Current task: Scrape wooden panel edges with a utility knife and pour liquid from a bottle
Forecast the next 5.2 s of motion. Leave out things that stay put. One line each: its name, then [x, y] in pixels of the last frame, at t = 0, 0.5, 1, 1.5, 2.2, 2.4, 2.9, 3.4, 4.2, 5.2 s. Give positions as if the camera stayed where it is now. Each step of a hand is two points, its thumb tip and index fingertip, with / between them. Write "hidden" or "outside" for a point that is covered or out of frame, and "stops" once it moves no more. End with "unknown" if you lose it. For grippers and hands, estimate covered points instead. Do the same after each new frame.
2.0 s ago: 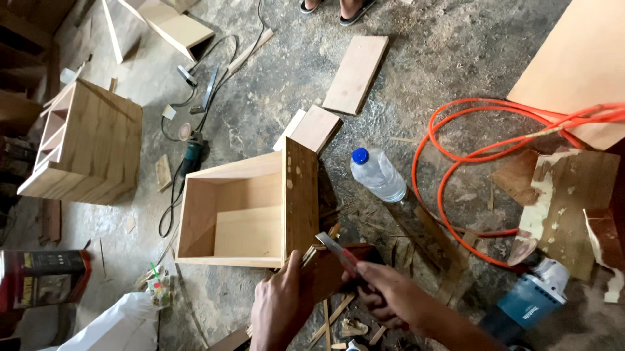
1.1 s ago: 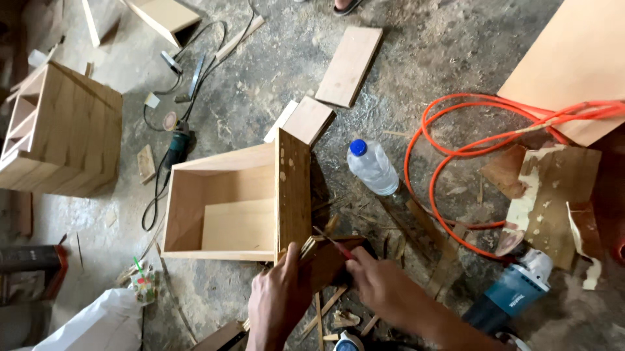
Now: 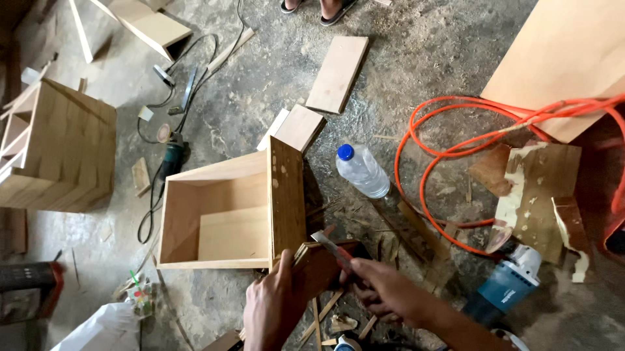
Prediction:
right hand: [352, 262]/[345, 284] [351, 275]/[348, 283] [339, 272]/[344, 263] [362, 263]/[351, 283] [342, 270]/[348, 274] [357, 255]/[349, 279] [349, 273]/[355, 282] [354, 253]/[350, 277] [342, 267]/[349, 262] [345, 262]/[352, 265]

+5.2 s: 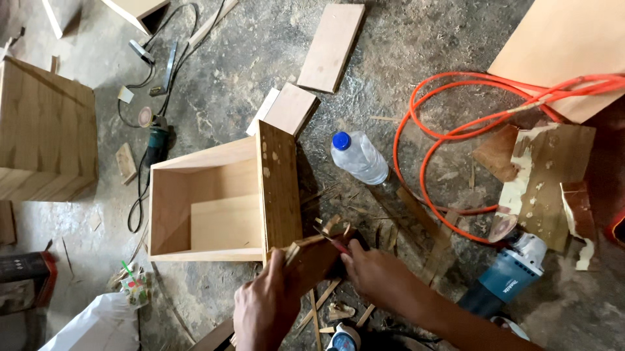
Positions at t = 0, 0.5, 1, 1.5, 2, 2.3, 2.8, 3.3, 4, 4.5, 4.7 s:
red utility knife: [339, 246] [346, 253] [341, 249] [352, 251] [345, 246] [354, 246] [352, 252] [348, 237] [350, 246] [362, 230] [352, 248]
left hand: [292, 272]/[286, 263] [294, 274]/[278, 258] [289, 274]/[279, 267] [303, 274]/[284, 264] [294, 274]/[288, 267] [299, 271]/[284, 266] [295, 272]/[280, 252] [300, 271]/[283, 258] [291, 272]/[284, 254] [297, 269]/[279, 257] [298, 269]/[281, 261]
right hand: [342, 262]/[348, 264] [352, 263]/[356, 279] [342, 262]/[350, 263] [358, 260]/[362, 279] [347, 260]/[354, 259] [360, 245]/[356, 268] [354, 265]/[360, 262] [355, 246]/[355, 267] [352, 261]/[356, 261] [366, 239]/[360, 259] [360, 253]/[364, 271]

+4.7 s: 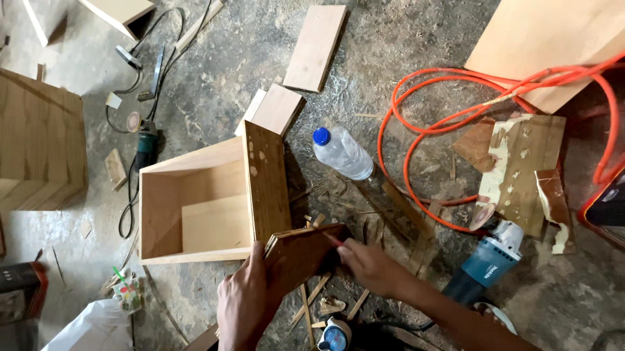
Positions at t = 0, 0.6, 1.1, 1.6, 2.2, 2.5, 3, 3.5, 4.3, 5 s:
red utility knife: [336, 242] [326, 234] [334, 238] [330, 233] [336, 236] [336, 238] [348, 216] [348, 232] [331, 233] [337, 236]
left hand: [283, 262]/[267, 256] [272, 273]/[264, 255] [281, 260]/[264, 253] [271, 262]/[263, 249] [280, 256]/[260, 254] [279, 259]/[263, 254] [271, 271]/[261, 243] [277, 256]/[260, 257] [271, 258]/[262, 253] [280, 263]/[265, 250]
right hand: [344, 246]/[348, 263] [327, 245]/[337, 254] [342, 244]/[347, 261] [331, 246]/[340, 253] [343, 239]/[347, 259] [336, 248]/[345, 255] [354, 218]/[351, 240] [357, 236]/[352, 246] [333, 241]/[342, 249] [342, 245]/[348, 258]

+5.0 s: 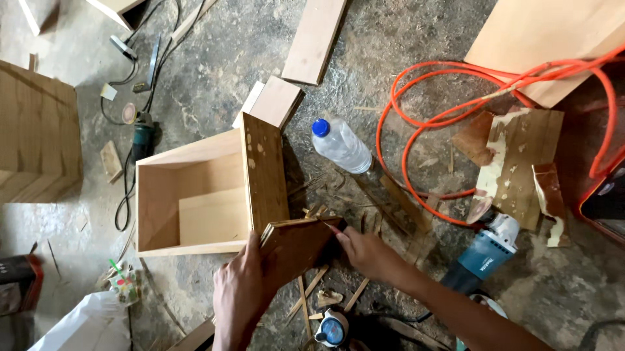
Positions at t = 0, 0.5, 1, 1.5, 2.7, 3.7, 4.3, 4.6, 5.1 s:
red utility knife: [334, 229] [329, 225] [335, 227] [329, 222] [328, 221] [405, 224] stops
dark brown wooden panel: [294, 249] [291, 243] [294, 246] [289, 241] [287, 240] [302, 257] [267, 269] [263, 281] [249, 289]
clear plastic bottle with blue cap: [342, 146] [342, 146] [342, 146] [342, 146] [342, 146] [338, 145] [363, 153] [376, 183] [391, 184]
left hand: [277, 255]/[262, 242] [269, 255]/[260, 247] [276, 253]/[262, 241] [271, 243]/[256, 242] [267, 240]/[251, 238] [281, 269]/[275, 256] [236, 284]/[214, 286] [233, 296]/[214, 284] [232, 297]/[212, 293]
right hand: [339, 238]/[345, 251] [330, 229]/[338, 241] [342, 232]/[346, 249] [330, 228]/[337, 237] [331, 226]/[339, 235] [340, 178]/[354, 119] [351, 170]/[352, 127] [371, 209]/[345, 169] [370, 221]/[334, 190]

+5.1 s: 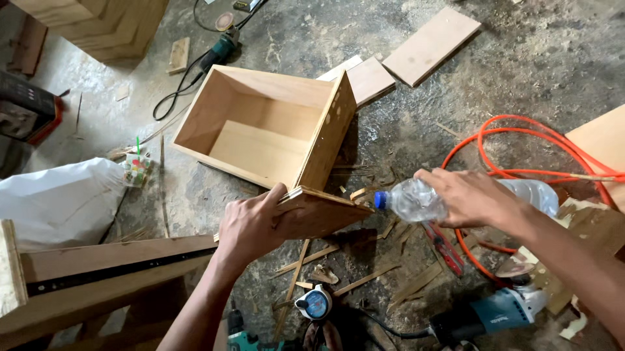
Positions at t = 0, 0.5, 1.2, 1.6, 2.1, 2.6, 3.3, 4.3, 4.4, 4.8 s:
red utility knife: [444, 249] [444, 249] [444, 249] [444, 249] [444, 249] [437, 246] [398, 219] [410, 211] [412, 211] [406, 217]
dark brown wooden panel: [314, 214] [319, 213] [324, 213] [343, 206] [358, 197] [367, 202] stops
clear plastic bottle with blue cap: [464, 200] [477, 192] [458, 157] [440, 149] [435, 157] stops
left hand: [296, 212]/[280, 200] [303, 214]/[292, 203] [308, 215]/[291, 204] [328, 206]/[319, 190] [344, 194]/[334, 177] [341, 198]/[347, 174] [349, 198]/[343, 180] stops
right hand: [437, 220]/[418, 175] [450, 203]/[416, 177] [441, 172]/[461, 128] [415, 156]/[456, 117] [436, 207]/[459, 193] [435, 261]/[446, 228] [399, 230]/[396, 240] [412, 221]/[403, 231] [413, 221]/[405, 232] [409, 228]/[403, 236]

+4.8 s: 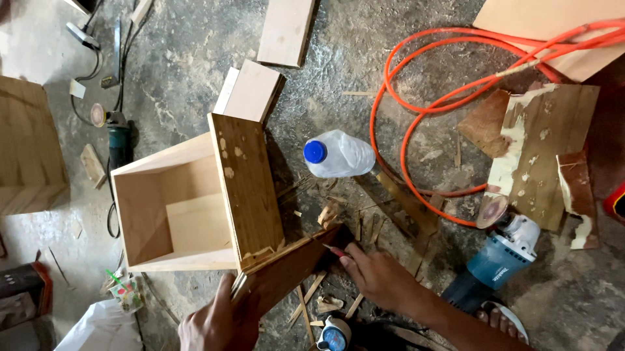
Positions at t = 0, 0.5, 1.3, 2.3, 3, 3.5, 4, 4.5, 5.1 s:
red utility knife: [336, 251] [336, 241] [336, 253] [334, 238] [331, 240] [323, 245] [337, 232] [334, 232] [328, 237]
dark brown wooden panel: [283, 271] [284, 263] [288, 269] [283, 270] [286, 266] [282, 270] [280, 272] [280, 269] [269, 271]
left hand: [258, 289]/[235, 273] [247, 287]/[237, 284] [248, 284]/[253, 293] [255, 291]/[239, 280] [254, 296]/[231, 277] [256, 292]/[230, 276] [255, 291]/[229, 269] [255, 286]/[236, 276] [240, 286]/[213, 262]
right hand: [344, 262]/[346, 268] [341, 249]/[347, 253] [345, 258]/[350, 262] [341, 250]/[350, 251] [341, 265]/[344, 262] [333, 258]/[345, 257] [346, 237]/[350, 259] [336, 244]/[344, 251] [329, 244]/[339, 254]

